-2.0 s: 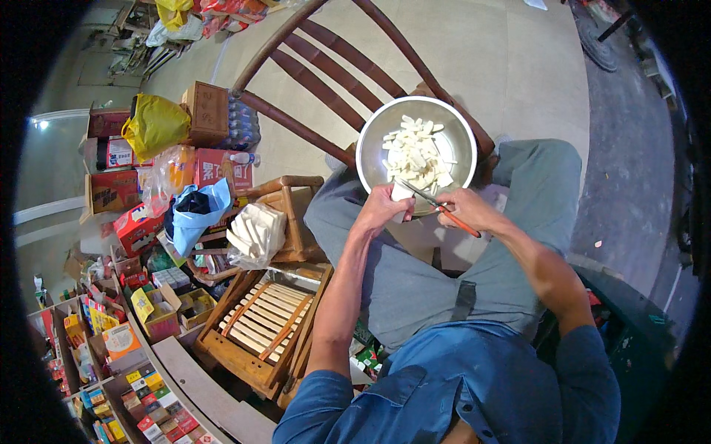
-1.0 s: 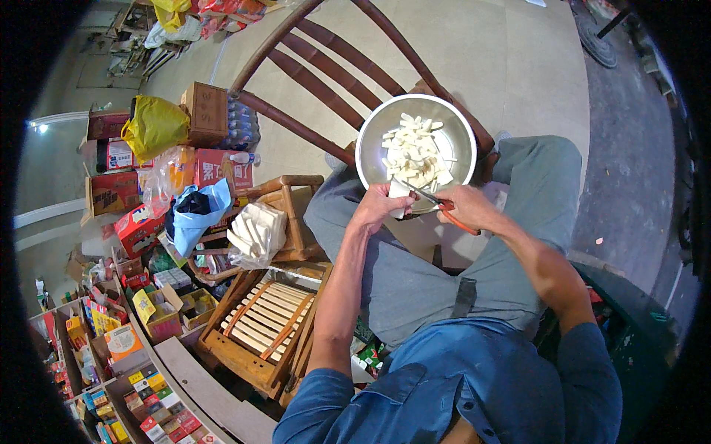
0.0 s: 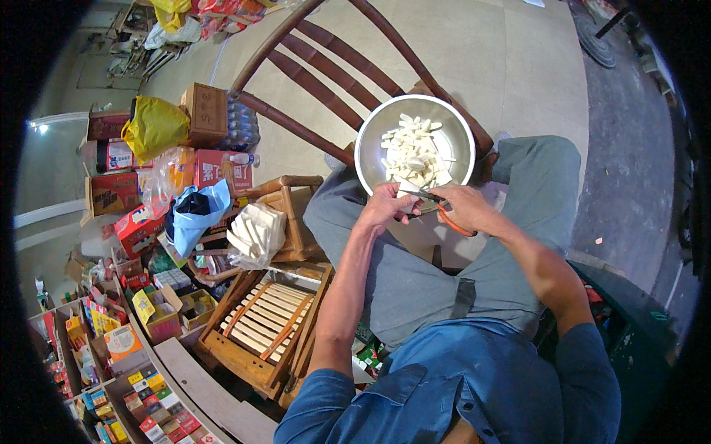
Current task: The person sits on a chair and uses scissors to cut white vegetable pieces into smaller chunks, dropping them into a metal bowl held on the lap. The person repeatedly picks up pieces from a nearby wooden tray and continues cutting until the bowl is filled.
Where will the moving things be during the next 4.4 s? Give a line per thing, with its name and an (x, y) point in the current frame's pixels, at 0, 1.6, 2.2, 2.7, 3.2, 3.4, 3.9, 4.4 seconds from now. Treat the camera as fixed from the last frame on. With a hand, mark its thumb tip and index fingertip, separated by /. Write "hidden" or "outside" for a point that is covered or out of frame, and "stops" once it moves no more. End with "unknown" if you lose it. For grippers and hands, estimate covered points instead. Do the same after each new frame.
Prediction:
white vegetable slab: (405, 192) (404, 190) (403, 191) (390, 181) (399, 181) stops
left hand: (416, 196)/(419, 195) (414, 199)/(415, 196) (412, 204)/(415, 196) (395, 183)/(386, 173) (402, 181)/(393, 177) (398, 181)/(393, 178) (393, 179)/(389, 172) (397, 177)/(391, 173)
right hand: (438, 218)/(431, 194) (438, 210)/(432, 195) (439, 209)/(433, 196) (435, 206)/(432, 202) (428, 215)/(428, 204) (427, 214)/(427, 204) (426, 210)/(424, 207) (426, 204)/(426, 210)

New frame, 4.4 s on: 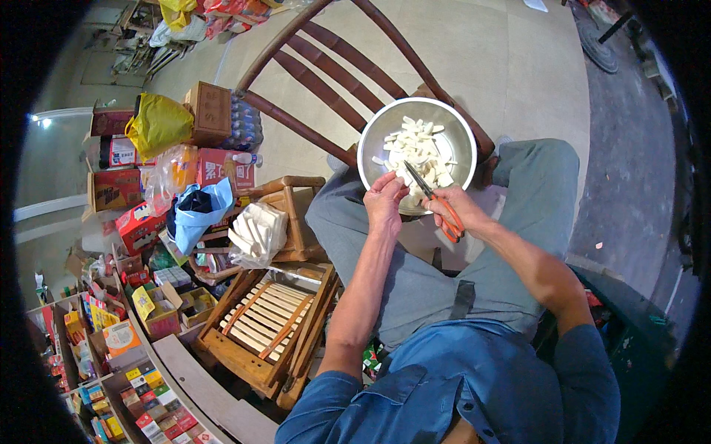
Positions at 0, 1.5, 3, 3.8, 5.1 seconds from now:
orange-handled scissors: (434, 200) (432, 195) (462, 162) (451, 167) (440, 194)
white vegetable slab: hidden hidden (415, 153) (402, 148) (401, 189)
left hand: (399, 178)/(393, 174) (389, 175)/(382, 165) (410, 169)/(397, 151) (409, 159)/(400, 143) (412, 183)/(417, 181)
right hand: (427, 206)/(427, 212) (427, 202)/(429, 202) (455, 170)/(454, 165) (448, 180)/(449, 176) (439, 207)/(437, 188)

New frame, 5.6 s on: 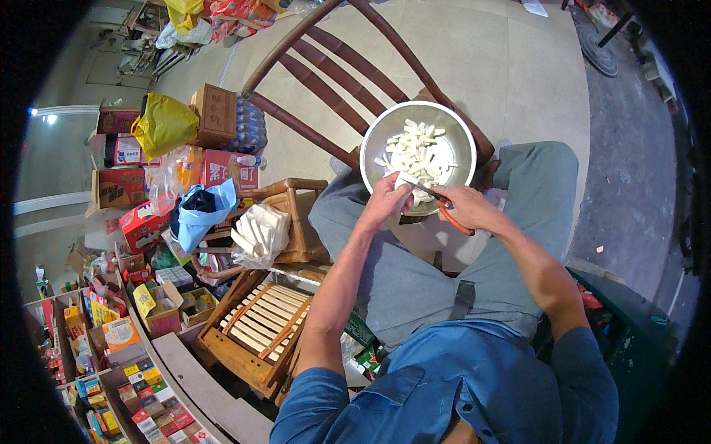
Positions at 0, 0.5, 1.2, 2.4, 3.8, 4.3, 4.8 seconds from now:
left hand: (411, 185)/(415, 186) (413, 187)/(413, 190) (415, 193)/(415, 195) stops

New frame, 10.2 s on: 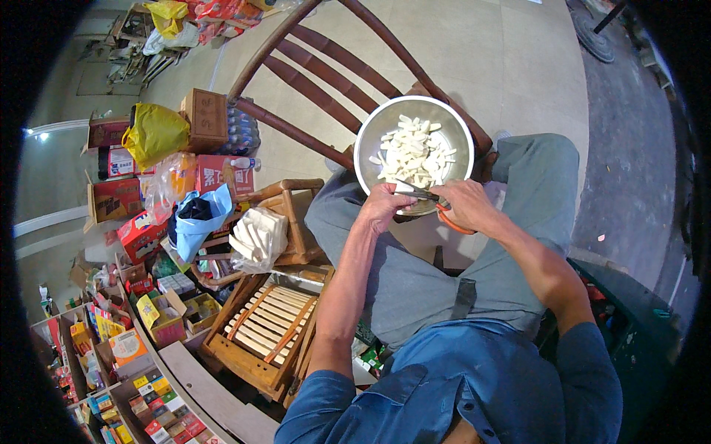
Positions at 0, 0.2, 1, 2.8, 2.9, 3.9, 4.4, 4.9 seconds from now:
left hand: (413, 199)/(415, 193) (413, 199)/(416, 192) (404, 181)/(398, 173) (404, 180)/(398, 172) (403, 181)/(397, 172) (400, 178)/(394, 174) (398, 178)/(392, 174) (402, 177)/(398, 173)
right hand: (440, 212)/(435, 192) (443, 213)/(439, 199) (435, 213)/(437, 205) (434, 208)/(435, 203) (434, 207)/(435, 203) (426, 214)/(425, 206) (427, 214)/(426, 211) (427, 213)/(431, 208)

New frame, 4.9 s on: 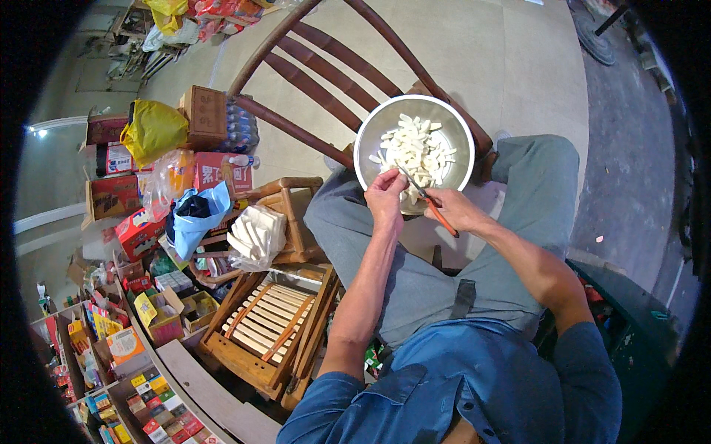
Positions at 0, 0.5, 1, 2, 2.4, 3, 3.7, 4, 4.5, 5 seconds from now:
orange-handled scissors: (429, 201) (443, 182) (453, 161) (458, 156) (454, 157) (455, 159) (447, 164) (442, 182) (437, 191) (437, 196)
white vegetable slab: hidden hidden hidden (412, 167) (415, 173) (415, 166) (394, 178) (394, 164) (399, 180) (402, 184)
left hand: (401, 176)/(398, 171) (400, 169)/(394, 156) (430, 153)/(395, 129) (409, 161)/(407, 131) (404, 155)/(402, 141) (428, 167)/(415, 154) (400, 158)/(403, 157) (397, 159)/(403, 158) (406, 178)/(409, 180) (408, 181)/(410, 185)
right hand: (426, 211)/(430, 207) (438, 184)/(437, 179) (448, 170)/(446, 164) (451, 165)/(450, 160) (452, 167)/(449, 164) (449, 168)/(448, 164) (444, 176)/(447, 168) (439, 193)/(441, 181) (435, 201)/(432, 185) (434, 206)/(436, 197)

